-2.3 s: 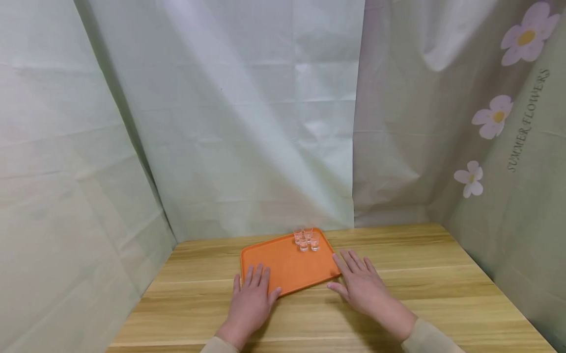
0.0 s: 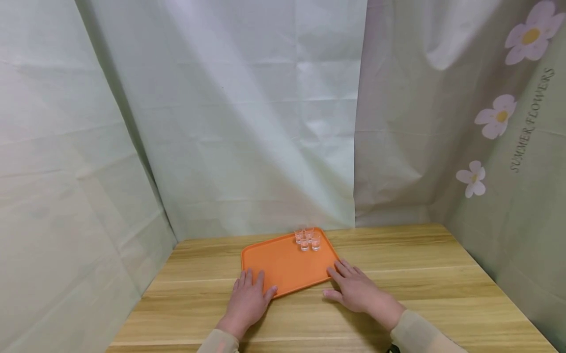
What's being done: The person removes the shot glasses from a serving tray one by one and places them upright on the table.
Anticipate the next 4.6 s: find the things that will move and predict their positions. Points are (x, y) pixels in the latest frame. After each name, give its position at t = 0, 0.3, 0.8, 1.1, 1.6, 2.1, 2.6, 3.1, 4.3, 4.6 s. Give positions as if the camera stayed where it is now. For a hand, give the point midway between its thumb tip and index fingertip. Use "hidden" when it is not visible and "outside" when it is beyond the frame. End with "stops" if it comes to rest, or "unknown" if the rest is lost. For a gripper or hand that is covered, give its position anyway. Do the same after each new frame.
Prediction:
orange serving tray: (291, 263) (291, 263) (294, 264) (295, 265) (298, 268) (301, 270) (303, 272) stops
left hand: (260, 282) (260, 282) (260, 283) (261, 284) (262, 285) (263, 286) (265, 288) (267, 289) (256, 275) (251, 275)
right hand: (316, 282) (317, 284) (319, 289) (320, 293) (323, 300) (325, 307) (327, 314) (330, 319) (334, 276) (333, 264)

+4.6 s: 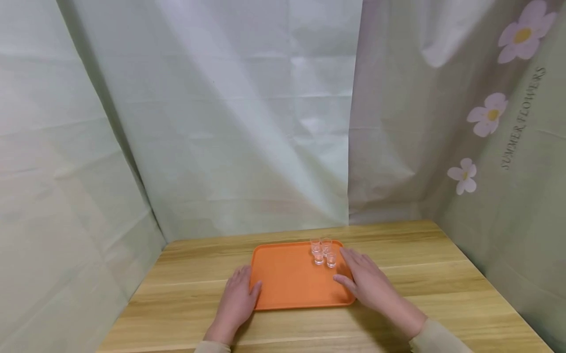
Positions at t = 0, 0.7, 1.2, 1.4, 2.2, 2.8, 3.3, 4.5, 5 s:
clear shot glass: (331, 260) (331, 260) (331, 261) (330, 261) (331, 259) (339, 261) (357, 255) (366, 251) (366, 250)
right hand: (329, 263) (326, 253) (324, 255) (323, 256) (322, 258) (330, 256) (347, 253) (359, 248) (359, 246)

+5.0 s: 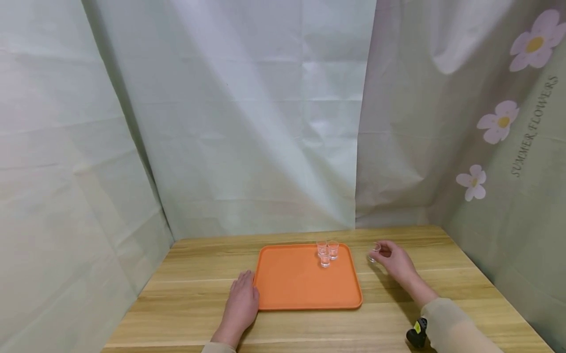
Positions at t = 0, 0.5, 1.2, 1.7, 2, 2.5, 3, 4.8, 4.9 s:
clear shot glass: (333, 251) (333, 251) (333, 251) (333, 251) (333, 251) (333, 251) (334, 251) (374, 262) (377, 261)
right hand: (365, 250) (358, 239) (332, 245) (328, 246) (326, 246) (324, 248) (323, 252) (362, 261) (364, 260)

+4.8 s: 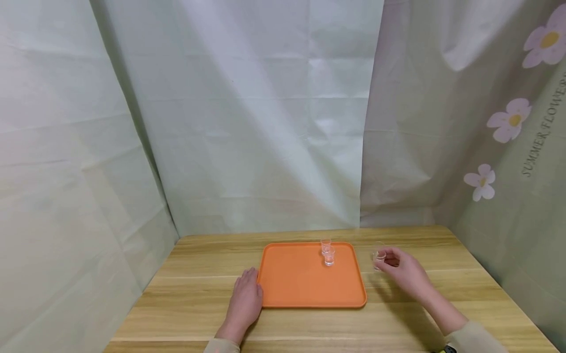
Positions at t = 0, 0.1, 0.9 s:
clear shot glass: (378, 262) (382, 261) (395, 256)
right hand: (366, 260) (368, 260) (384, 254)

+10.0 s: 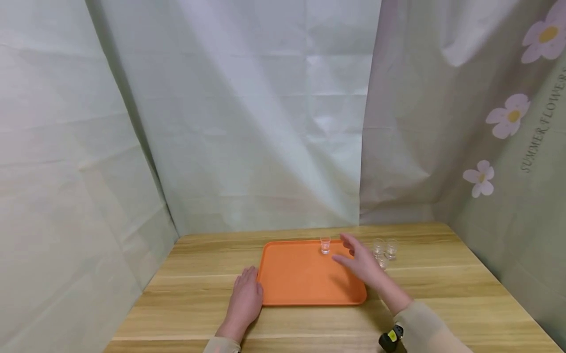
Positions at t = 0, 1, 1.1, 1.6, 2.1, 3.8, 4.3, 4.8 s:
clear shot glass: (325, 246) (325, 246) (325, 246) (325, 246) (326, 247) (359, 255) (388, 247) (403, 251)
right hand: (328, 245) (318, 241) (317, 241) (315, 243) (315, 246) (346, 252) (374, 244) (390, 249)

